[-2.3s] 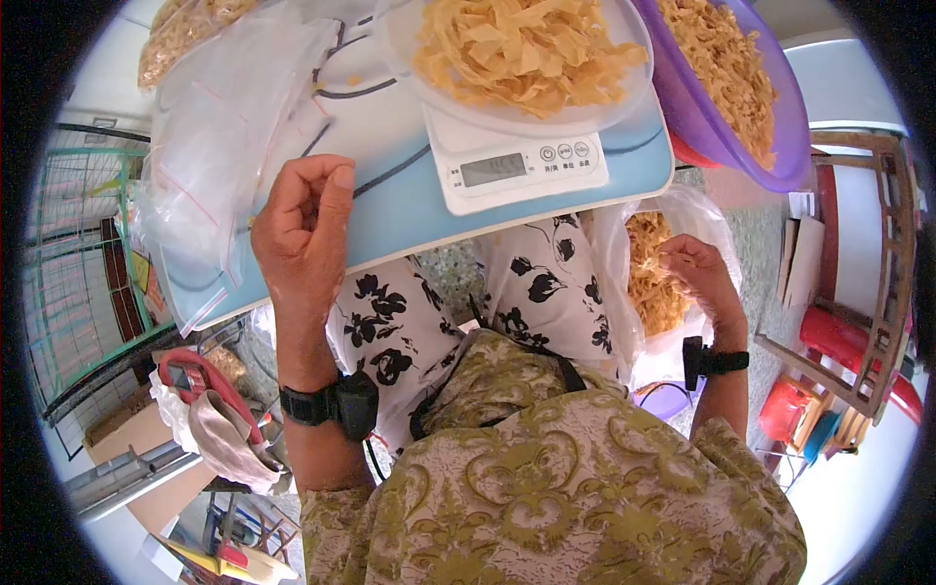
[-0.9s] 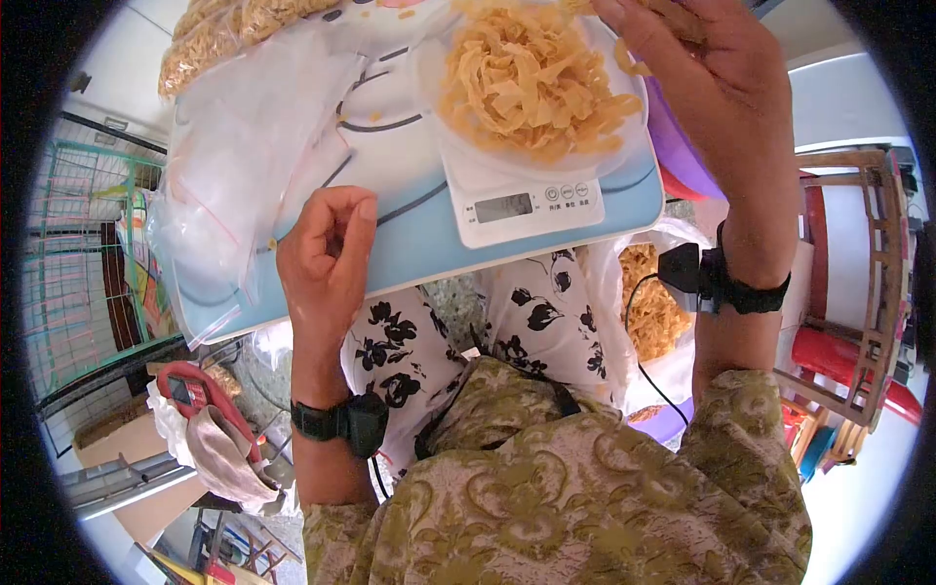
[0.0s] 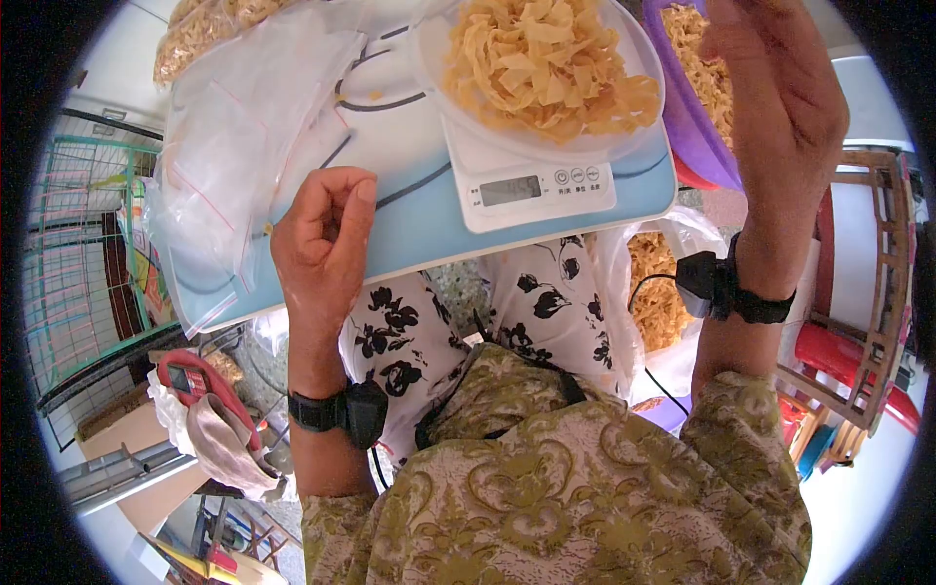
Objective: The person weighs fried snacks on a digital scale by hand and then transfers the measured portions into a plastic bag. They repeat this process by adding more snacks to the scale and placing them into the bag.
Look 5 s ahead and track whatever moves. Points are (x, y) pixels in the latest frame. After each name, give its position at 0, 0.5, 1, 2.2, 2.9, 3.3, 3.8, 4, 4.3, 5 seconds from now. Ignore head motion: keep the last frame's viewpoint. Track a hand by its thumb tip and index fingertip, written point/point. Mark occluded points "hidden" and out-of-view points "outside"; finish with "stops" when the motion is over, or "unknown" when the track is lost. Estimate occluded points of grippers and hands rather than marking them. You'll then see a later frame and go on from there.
right hand: (718, 2)/outside (690, 99)/(675, 82) (662, 111)/(650, 94) (659, 117)/(646, 105) (636, 252)/(634, 222) (611, 242)/(615, 207) (615, 260)/(614, 244) (617, 262)/(613, 247) (625, 267)/(619, 249) (669, 255)/(668, 255)

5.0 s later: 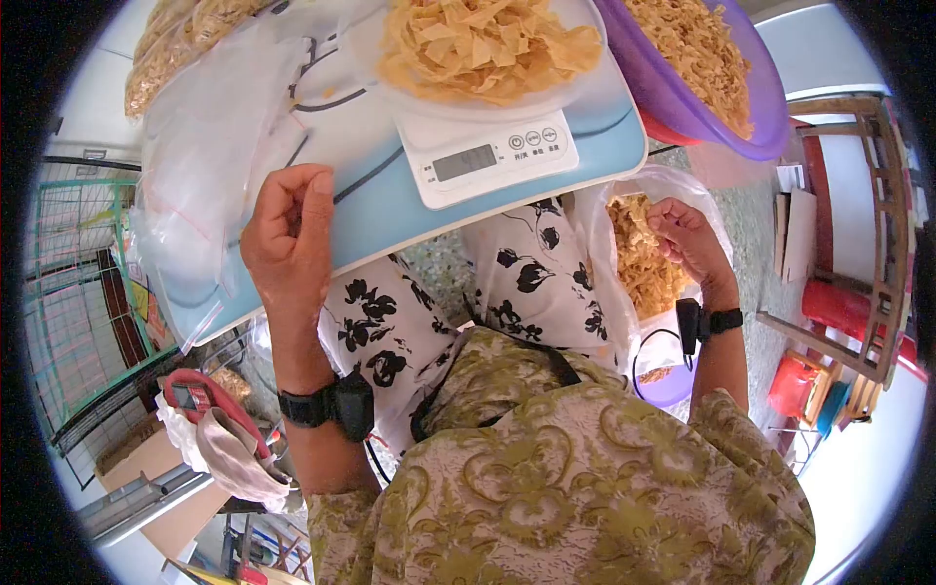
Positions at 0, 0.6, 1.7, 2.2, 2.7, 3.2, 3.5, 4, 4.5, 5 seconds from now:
pinch of fried snack strips: (643, 222) (643, 230) (642, 230) (729, 188) outside hidden hidden hidden hidden hidden
right hand: (654, 216)/(653, 216) (654, 225)/(653, 226) (654, 228)/(646, 214) (765, 192)/(744, 172) unknown

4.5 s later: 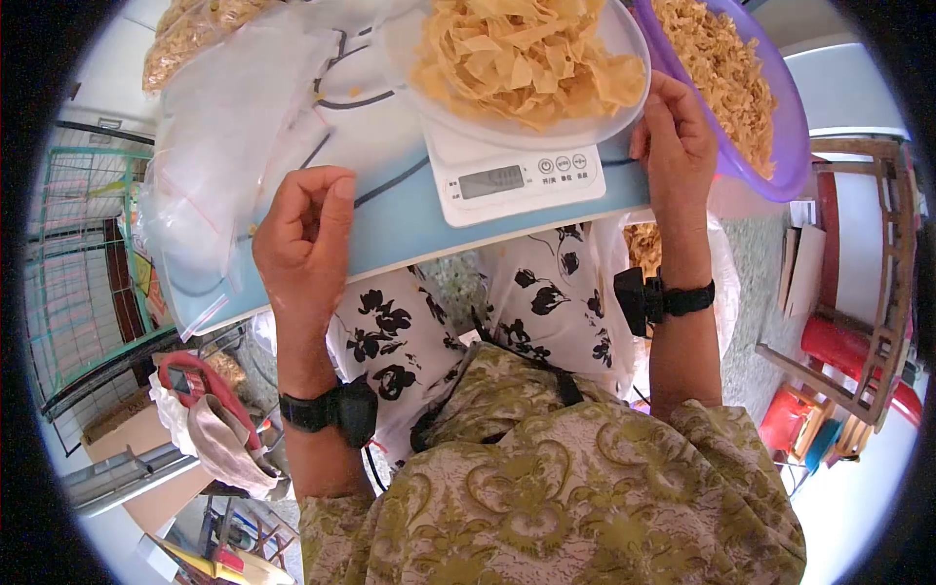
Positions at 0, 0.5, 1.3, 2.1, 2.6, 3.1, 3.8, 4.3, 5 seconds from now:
left hand: (342, 183)/(344, 179) (343, 183)/(343, 179) (342, 184)/(343, 181) (342, 181)/(341, 182) (338, 186)/(334, 186) (230, 193)/(196, 175) (228, 209)/(223, 211) (232, 208)/(225, 209) (257, 206)/(229, 188)
right hand: (654, 93)/(640, 76) (659, 93)/(644, 77) (647, 94)/(635, 78) (639, 95)/(624, 82) (637, 97)/(625, 82) (634, 97)/(622, 89) (634, 100)/(622, 89) (631, 182)/(616, 155) (145, 283)/(111, 270)

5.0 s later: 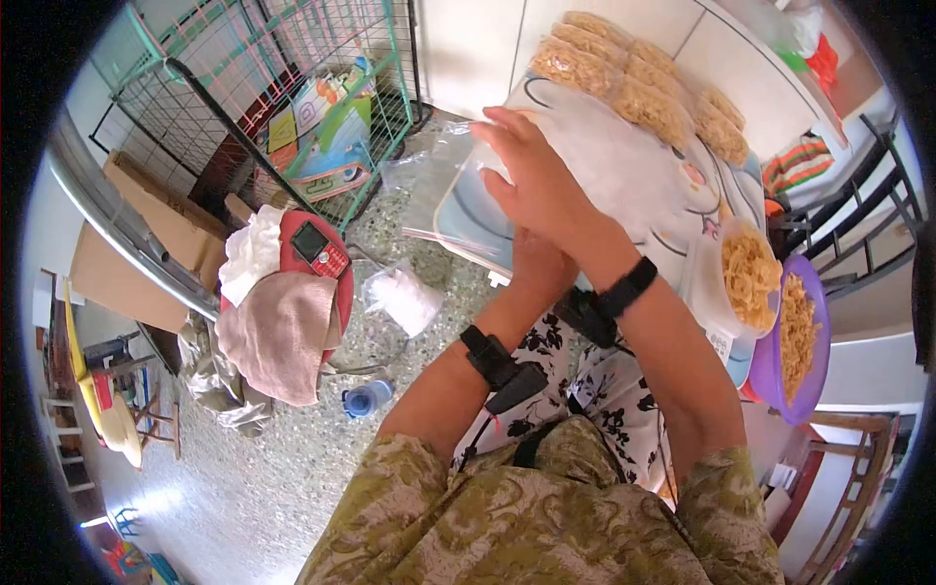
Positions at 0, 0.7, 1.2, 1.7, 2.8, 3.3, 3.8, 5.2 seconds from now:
clear zip plastic bag: (443, 190) (436, 166) (565, 229) (642, 302) (665, 361) (658, 362) (663, 356) (625, 334)
left hand: (584, 230)/(577, 201) (585, 239)/(585, 209) (577, 238)/(574, 217) (588, 210)/(589, 210) (691, 348)/(676, 348) (674, 355)/(654, 355) (676, 364)/(655, 351) (669, 297)/(661, 292)
right hand: (489, 171)/(481, 127) (482, 133)/(484, 127) (638, 217)/(635, 218) (716, 311)/(712, 307) (701, 375)/(732, 329) (705, 361)/(710, 347) (711, 357)/(710, 367) (640, 378)/(640, 341)

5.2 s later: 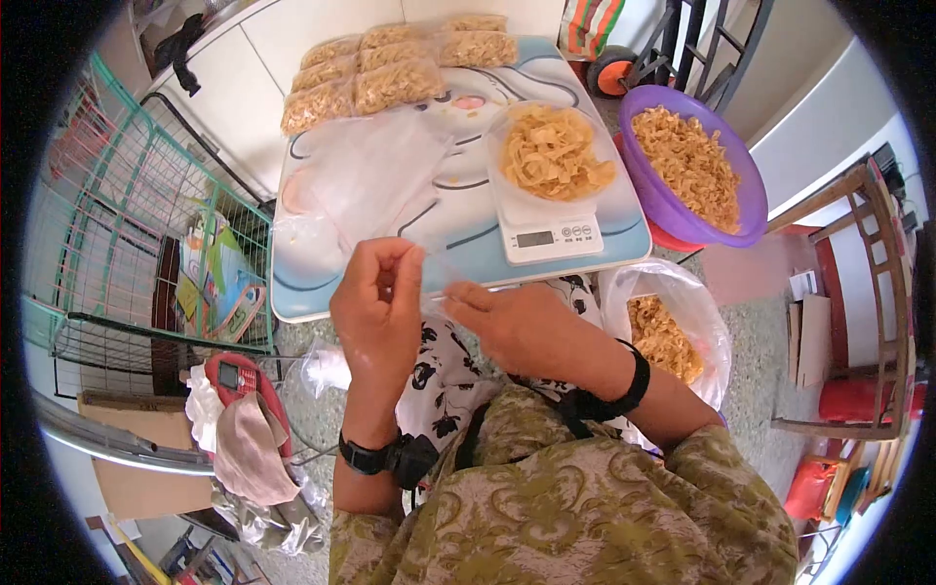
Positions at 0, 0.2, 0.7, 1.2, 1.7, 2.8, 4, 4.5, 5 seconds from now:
clear zip plastic bag: (443, 300) (441, 297) (429, 299) (438, 298) (427, 271) (412, 276) (446, 213) stops
left hand: (419, 252)/(412, 252) (412, 250)/(408, 255) (400, 243)/(396, 250) (430, 257)/(418, 241) (410, 256)/(379, 255) (381, 240)/(371, 247) (439, 181)/(431, 197) stops
right hand: (486, 328)/(453, 298) (476, 326)/(465, 302) (474, 314)/(460, 300) (458, 279)/(468, 259) (452, 253)/(474, 248) (469, 293)/(459, 278) (550, 147)/(548, 103) (551, 143)/(554, 122) (564, 132)/(567, 110)

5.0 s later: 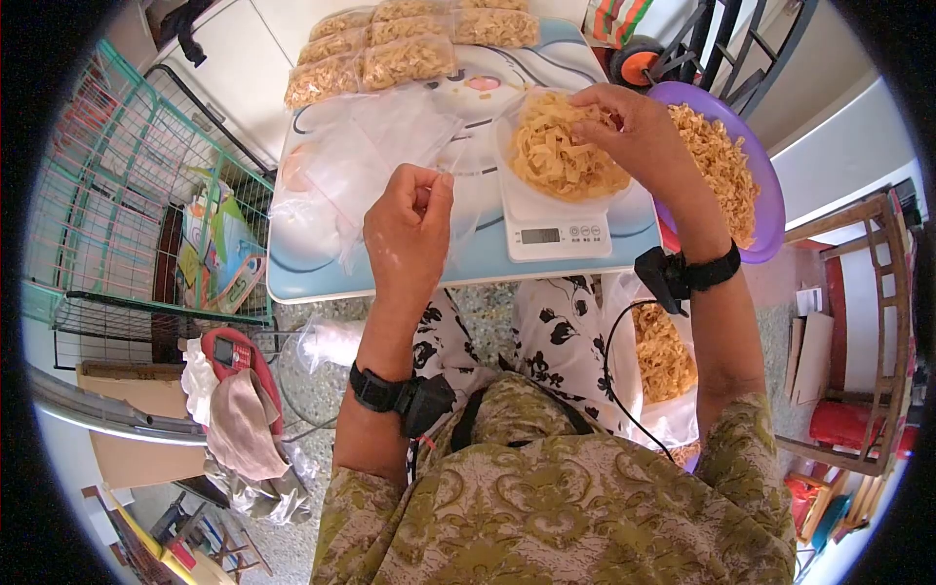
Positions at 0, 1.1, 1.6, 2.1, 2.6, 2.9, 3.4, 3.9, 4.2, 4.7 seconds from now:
handful of fried snack strips: (588, 121) (591, 121) (616, 86) (625, 71) (586, 122) (583, 139) (589, 140) (613, 89) (608, 92) (497, 160)
right hand: (581, 126)/(586, 103) (604, 133)/(605, 111) (639, 94)/(627, 81) (653, 69)/(638, 58) (595, 128)/(597, 107) (581, 170)/(585, 110) (587, 148)/(592, 118) (640, 92)/(625, 84) (644, 95)/(625, 79) (539, 154)/(516, 137)

